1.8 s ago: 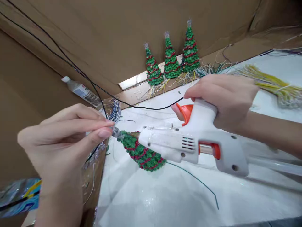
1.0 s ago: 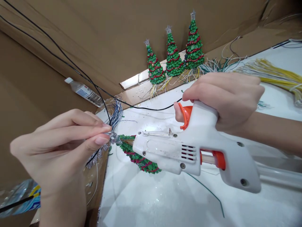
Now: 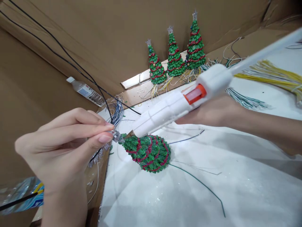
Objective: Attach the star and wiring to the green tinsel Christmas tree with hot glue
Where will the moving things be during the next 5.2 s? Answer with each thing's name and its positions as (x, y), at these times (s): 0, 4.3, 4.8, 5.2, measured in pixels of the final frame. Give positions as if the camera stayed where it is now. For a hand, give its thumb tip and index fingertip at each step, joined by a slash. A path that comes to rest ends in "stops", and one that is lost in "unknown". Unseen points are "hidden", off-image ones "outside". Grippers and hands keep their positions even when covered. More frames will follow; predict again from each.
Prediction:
white hot glue gun: (182, 103) (189, 109) (196, 101) (193, 71)
green Christmas tree with star and wires: (148, 151) (147, 152) (144, 154) (138, 159)
left hand: (116, 134)/(108, 129) (111, 129)/(108, 126) (114, 133)/(108, 134) (112, 137)/(105, 136)
right hand: (174, 113)/(183, 112) (176, 113)/(189, 111) (180, 110)/(191, 107) (182, 83)/(188, 81)

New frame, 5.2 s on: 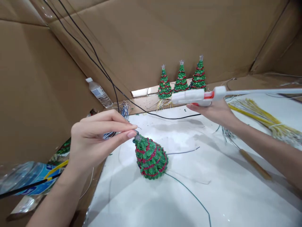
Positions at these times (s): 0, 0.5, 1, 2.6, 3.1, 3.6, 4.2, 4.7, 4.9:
white hot glue gun: (198, 97) (186, 125) (185, 127) stops
small green foliage piece: hidden hidden hidden (184, 114) (179, 190) (179, 185) hidden hidden hidden
right hand: (189, 104)/(193, 103) (197, 119)/(190, 117) (201, 123)/(191, 122) (184, 115)/(188, 122) (172, 192)/(182, 200) (185, 204)/(190, 204) (180, 193)/(187, 202) (174, 186)/(185, 192) (176, 185)/(185, 191)

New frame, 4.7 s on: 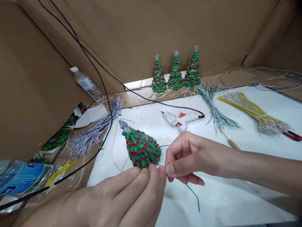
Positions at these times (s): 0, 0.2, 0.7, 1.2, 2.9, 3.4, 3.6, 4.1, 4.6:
small green foliage piece: hidden hidden hidden hidden (137, 131) (133, 129) (132, 129) (130, 130) (130, 130)
left hand: (164, 193)/(166, 179) (158, 185)/(164, 178) (157, 190)/(162, 179) (163, 188)/(161, 185) unknown
right hand: (163, 178)/(174, 183) (165, 177)/(174, 182) (160, 178)/(175, 182) (161, 181)/(176, 186) (137, 133)/(134, 132) (136, 130)/(136, 134) unknown

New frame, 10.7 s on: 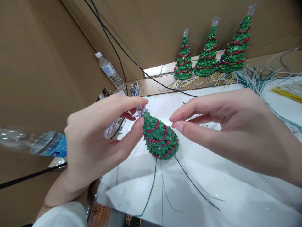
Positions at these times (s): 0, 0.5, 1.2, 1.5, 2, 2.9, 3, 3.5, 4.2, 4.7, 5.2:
green Christmas tree with star and wires: (159, 137) (160, 138) (154, 139) (153, 140) (153, 141) (151, 143) (151, 143) (152, 142) (148, 147) (147, 147) (145, 147)
left hand: (140, 122)/(151, 107) (140, 121)/(152, 112) (138, 122)/(147, 105) (139, 122)/(150, 107) (141, 122)/(149, 105) (140, 123)/(147, 107) (141, 124)/(147, 108) (139, 122)/(150, 109) (124, 129)/(153, 117) (122, 128)/(150, 121) (135, 116)/(149, 109)
right hand: (179, 125)/(171, 133) (178, 126)/(168, 130) (169, 136)/(150, 120) (166, 139)/(152, 119) (166, 140)/(151, 120) (166, 140)/(151, 122) (166, 140)/(151, 121) (167, 138)/(151, 121) (174, 133)/(148, 126) (168, 135)/(149, 125) (170, 137)/(159, 127)

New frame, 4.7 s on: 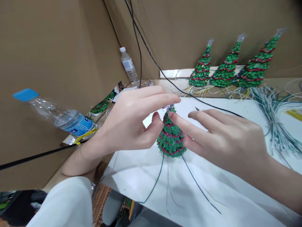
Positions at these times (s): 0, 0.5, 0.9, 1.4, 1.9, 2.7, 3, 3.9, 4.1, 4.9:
green Christmas tree with star and wires: (171, 135) (173, 133) (172, 130) (171, 131) (172, 130) (171, 131) (170, 131) (172, 129) (171, 130) (162, 132)
left hand: (156, 112)/(186, 110) (167, 105)/(183, 101) (165, 100)/(180, 97) (164, 101)/(173, 91) (166, 101)/(173, 94) (166, 102)/(175, 95) (162, 98)/(175, 94) (166, 100)/(173, 92) (170, 99)/(165, 102) (168, 92)/(154, 110)
right hand: (187, 130)/(173, 117) (190, 131)/(183, 120) (195, 127)/(189, 116) (195, 125)/(190, 114) (191, 128)/(183, 119) (187, 137)/(177, 121) (187, 136)/(177, 120) (186, 136)/(176, 121) (187, 137)/(176, 122) (188, 135)/(178, 123)

